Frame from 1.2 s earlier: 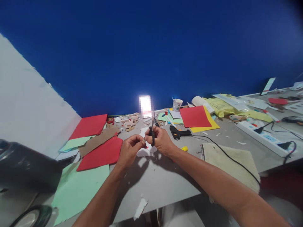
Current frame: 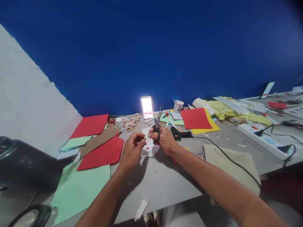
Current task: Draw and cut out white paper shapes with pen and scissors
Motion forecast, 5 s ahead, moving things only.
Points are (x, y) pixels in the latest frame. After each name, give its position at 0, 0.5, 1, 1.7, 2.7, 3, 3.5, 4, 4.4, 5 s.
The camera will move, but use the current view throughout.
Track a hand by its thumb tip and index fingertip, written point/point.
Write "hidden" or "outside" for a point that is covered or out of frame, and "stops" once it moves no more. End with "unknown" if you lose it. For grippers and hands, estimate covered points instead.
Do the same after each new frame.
black-handled scissors: (158, 124) (156, 125) (155, 125) (154, 127) (143, 144) stops
tiny red paper piece: (145, 137) (149, 140) (145, 139) (146, 140) (132, 135) stops
left hand: (145, 138)/(145, 141) (150, 141)/(149, 146) (145, 138)/(144, 144) (147, 141)/(145, 145) (133, 134)/(131, 139) (132, 135)/(131, 140) (132, 135)/(131, 139) (131, 134)/(130, 139) stops
right hand: (148, 135)/(150, 131) (147, 136)/(149, 132) (147, 138)/(149, 133) (145, 138)/(148, 135) (141, 154)/(146, 159) (142, 154)/(148, 159) (142, 154)/(149, 158) (142, 154)/(150, 158) stops

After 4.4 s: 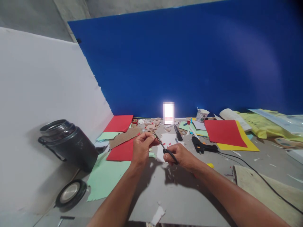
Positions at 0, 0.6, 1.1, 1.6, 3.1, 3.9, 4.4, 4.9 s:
black-handled scissors: (165, 149) (165, 150) (176, 136) (178, 134) (178, 134) (176, 135) (177, 134) (166, 151)
tiny red paper piece: (155, 137) (155, 138) (162, 141) (167, 144) (165, 141) (169, 144) (165, 142) (152, 133)
left hand: (155, 136)/(153, 140) (154, 136)/(152, 140) (162, 140)/(159, 143) (167, 143)/(164, 146) (164, 143)/(164, 141) (172, 145)/(168, 148) (167, 143)/(162, 145) (152, 132)/(151, 135)
right hand: (163, 158)/(171, 164) (162, 159)/(172, 164) (165, 147)/(167, 142) (168, 145)/(169, 141) (170, 146)/(170, 141) (170, 146)/(170, 143) (168, 145)/(169, 145) (164, 157)/(169, 167)

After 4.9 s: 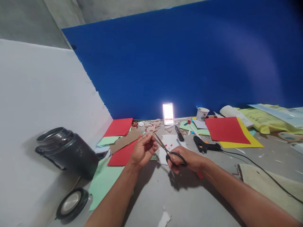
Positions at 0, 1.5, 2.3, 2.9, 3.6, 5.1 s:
left hand: (152, 135)/(152, 137) (153, 135)/(152, 137) (152, 135)/(149, 136) (153, 136)/(150, 137) (154, 136)/(152, 139) (156, 142)/(152, 143)
right hand: (167, 160)/(173, 170) (170, 164)/(172, 169) (171, 165)/(173, 171) (174, 165)/(173, 170) (173, 166)/(173, 171) (171, 170)/(174, 175)

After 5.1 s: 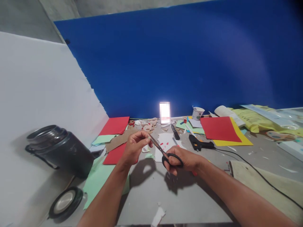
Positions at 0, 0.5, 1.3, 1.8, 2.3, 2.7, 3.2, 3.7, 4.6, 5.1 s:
black-handled scissors: (165, 154) (165, 153) (172, 136) (172, 136) (171, 137) (169, 138) (163, 149) (163, 149) (175, 134) (174, 135)
tiny red paper piece: (150, 137) (151, 139) (165, 146) (165, 146) (165, 146) (162, 144) (154, 138) (153, 139) (161, 143) (165, 146)
left hand: (152, 140)/(148, 141) (151, 140)/(147, 143) (168, 150)/(163, 152) (167, 148)/(163, 151) (167, 147)/(163, 150) (161, 143)/(158, 144) (154, 138)/(152, 142) (153, 138)/(151, 142) (160, 142)/(158, 144) (166, 147)/(165, 150)
right hand: (166, 167)/(169, 172) (169, 166)/(171, 170) (166, 147)/(167, 144) (166, 147)/(166, 143) (166, 148)/(166, 144) (163, 148)/(165, 149) (162, 158)/(163, 164) (161, 159)/(168, 165) (164, 144)/(165, 140) (166, 148)/(166, 143)

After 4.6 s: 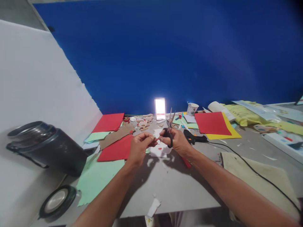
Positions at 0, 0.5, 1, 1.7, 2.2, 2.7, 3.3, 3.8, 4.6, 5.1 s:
tiny red paper piece: (156, 138) (160, 141) (158, 138) (160, 138) (164, 139) (158, 139) (160, 141) (161, 143) (158, 139) (160, 140)
left hand: (155, 137)/(153, 139) (161, 141)/(160, 145) (155, 139)/(156, 137) (160, 138)/(160, 138) (161, 142)/(165, 141) (159, 139)/(155, 142) (161, 143)/(158, 146) (162, 145)/(159, 147) (159, 140)/(156, 141) (161, 139)/(158, 142)
right hand: (159, 139)/(161, 135) (161, 143)/(162, 138) (163, 141)/(163, 137) (164, 140)/(164, 135) (165, 145)/(167, 143) (163, 142)/(162, 138) (163, 143)/(162, 139) (164, 145)/(162, 141) (162, 144)/(162, 140) (160, 142)/(161, 138)

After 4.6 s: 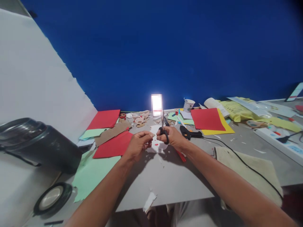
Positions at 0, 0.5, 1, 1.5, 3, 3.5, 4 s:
black-handled scissors: (163, 127) (162, 128) (162, 127) (153, 139) (152, 139) (152, 139) (165, 125)
tiny red paper piece: (153, 136) (156, 136) (154, 135) (144, 130) (146, 130) (145, 129) (151, 134)
left hand: (155, 136)/(152, 137) (157, 135)/(154, 138) (155, 136)/(151, 137) (143, 126)/(140, 131) (147, 127)/(144, 130) (146, 128)/(143, 130) (151, 133)/(148, 134)
right hand: (158, 140)/(157, 136) (155, 138)/(157, 134) (155, 137)/(158, 136) (148, 148)/(152, 153) (146, 147)/(156, 154) (148, 147)/(157, 153) (156, 135)/(156, 134)

